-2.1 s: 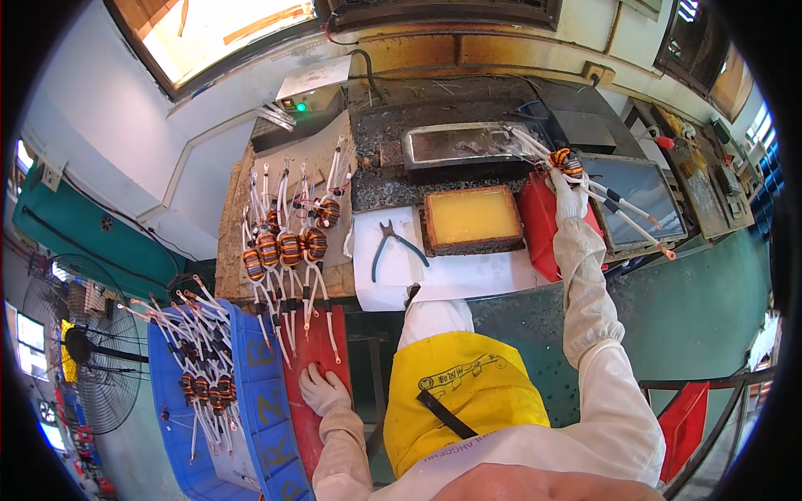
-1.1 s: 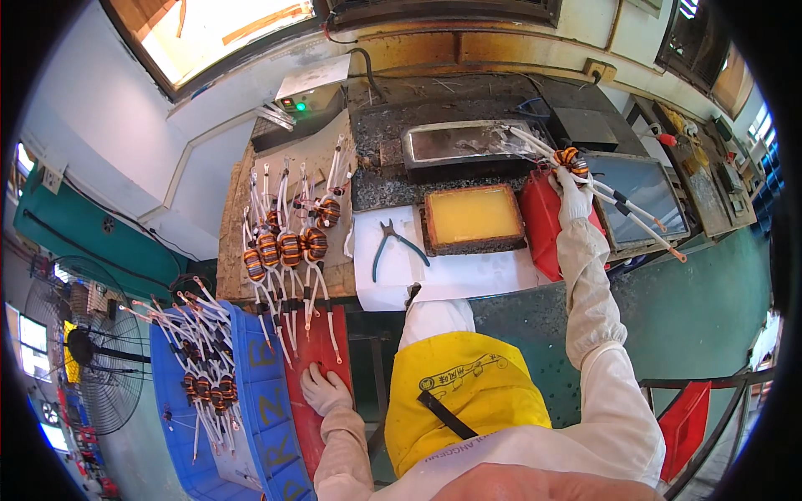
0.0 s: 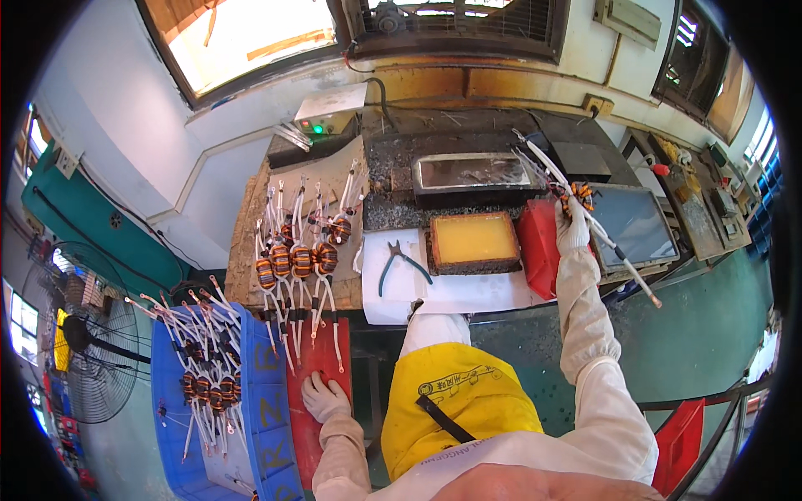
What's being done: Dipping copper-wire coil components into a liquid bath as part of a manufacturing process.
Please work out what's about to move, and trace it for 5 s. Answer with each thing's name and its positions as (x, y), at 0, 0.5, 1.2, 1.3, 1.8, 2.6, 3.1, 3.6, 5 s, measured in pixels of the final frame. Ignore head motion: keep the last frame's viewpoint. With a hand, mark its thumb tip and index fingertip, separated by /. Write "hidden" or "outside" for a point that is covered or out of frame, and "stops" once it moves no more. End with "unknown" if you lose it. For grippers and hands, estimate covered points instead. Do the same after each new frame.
copper-wound toroidal coil with white leads: (580, 198) (554, 195) (466, 229) (461, 232) (339, 219) (299, 263) (297, 252) (318, 231) (301, 233)
left hand: (330, 382)/(315, 373) (327, 380)/(314, 373) (477, 278)/(471, 264) (475, 275)/(469, 261) (360, 249)/(357, 239) (305, 281)/(304, 278) (301, 268)/(301, 274) (317, 246)/(321, 254) (305, 248)/(307, 255)
right hand: (574, 200)/(573, 196) (556, 183)/(539, 180) (475, 226)/(456, 224) (470, 226)/(453, 224) (531, 220)/(517, 223) (571, 218)/(569, 216) stops

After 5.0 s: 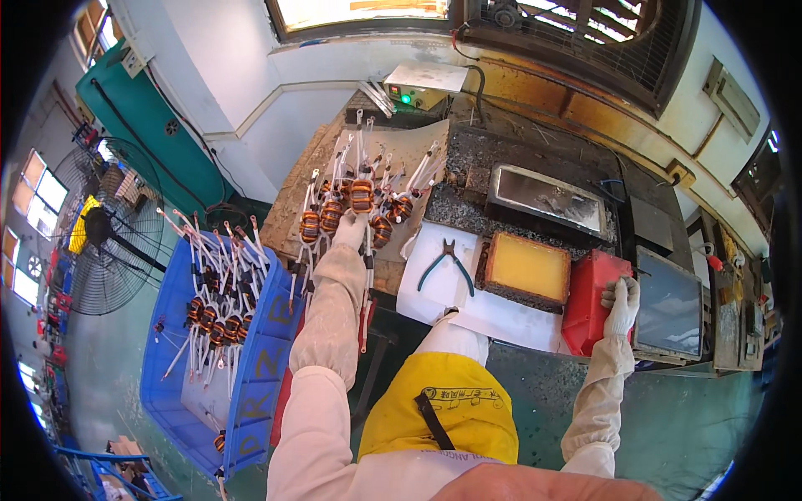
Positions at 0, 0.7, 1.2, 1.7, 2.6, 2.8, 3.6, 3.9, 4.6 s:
left hand: (360, 212)/(359, 219) (364, 220)/(357, 225) (385, 213)/(358, 195) (371, 258)/(347, 230) (252, 338)/(248, 332) (197, 311)/(199, 307) (201, 303)/(192, 312) (193, 306)/(191, 314) (195, 307)/(191, 313)

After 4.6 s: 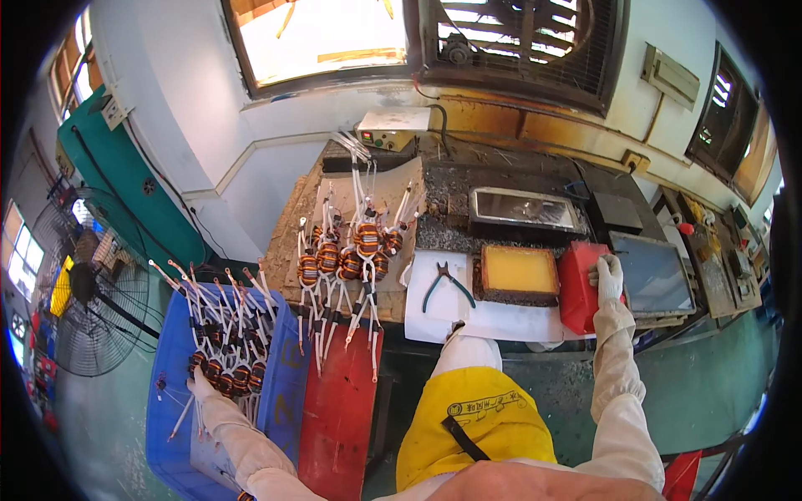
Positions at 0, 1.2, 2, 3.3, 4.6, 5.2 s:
copper-wound toroidal coil with white leads: (198, 363) (198, 363) (201, 363) (291, 331) (447, 390) (449, 389)
left hand: (195, 365)/(190, 373) (187, 369)/(192, 368) (198, 363)/(192, 372) (283, 345)/(287, 354) (355, 382)/(367, 380) (413, 398)/(416, 388)
right hand: (602, 259)/(601, 259) (603, 260)/(601, 259) (608, 257)/(607, 255) (541, 290)/(540, 278) (441, 407)/(434, 391) (435, 404)/(431, 396)

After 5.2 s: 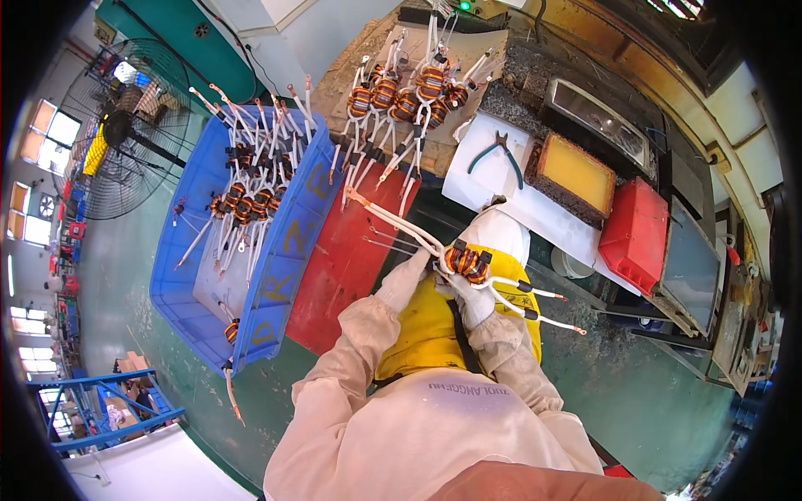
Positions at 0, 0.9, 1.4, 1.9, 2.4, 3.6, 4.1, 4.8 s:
copper-wound toroidal coil with white leads: (467, 262) (450, 264) (599, 225) (667, 216) (658, 209) (652, 205) (656, 207) (660, 210)
left hand: (427, 258)/(434, 251) (360, 231)/(360, 213) (307, 191)/(284, 165) (307, 167)/(296, 166) (304, 158)/(297, 160) stops
right hand: (448, 272)/(447, 262) (436, 271)/(440, 266) (588, 239)/(599, 217) (665, 219)/(665, 214) (658, 212)/(664, 210) (651, 209)/(660, 204) (655, 211)/(664, 207) (661, 212)/(666, 211)

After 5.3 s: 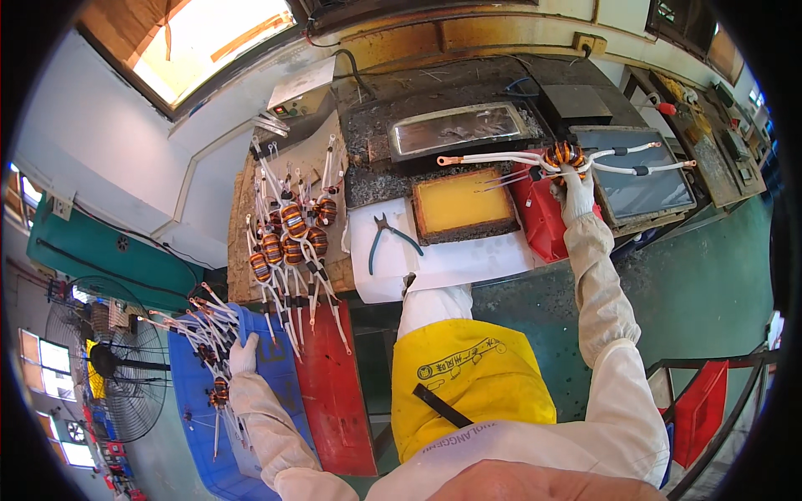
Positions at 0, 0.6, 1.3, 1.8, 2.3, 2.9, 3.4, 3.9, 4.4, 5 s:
copper-wound toroidal coil with white leads: (564, 159) (572, 156) (550, 139) (545, 142) (540, 145) stops
right hand: (564, 162)/(568, 157) (571, 158)/(573, 154) (549, 141)/(557, 137) (544, 142)/(553, 139) (540, 147)/(549, 145) (540, 148)/(551, 144) (542, 148)/(551, 143) (540, 150)/(548, 146) stops

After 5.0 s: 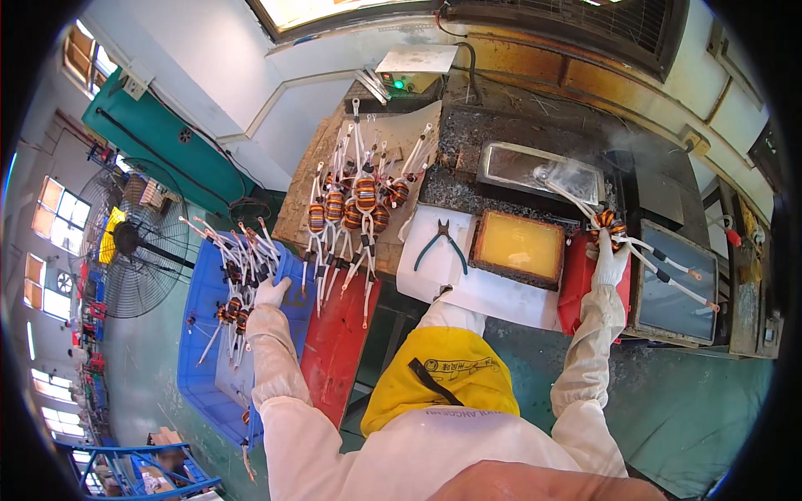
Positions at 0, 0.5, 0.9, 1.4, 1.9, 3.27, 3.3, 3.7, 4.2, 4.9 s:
copper-wound toroidal coil with white leads: (606, 227) (607, 226) (607, 226) (604, 224) (606, 223) (607, 227) (607, 228) (615, 229) (630, 235) (625, 232)
right hand: (604, 230)/(611, 230) (603, 230)/(610, 230) (604, 231)/(611, 231) (603, 230)/(610, 230) (605, 229)/(611, 229) (605, 232)/(611, 231) (605, 232)/(611, 231) (614, 234)/(620, 231) (618, 238)/(630, 232) (615, 237)/(627, 230)

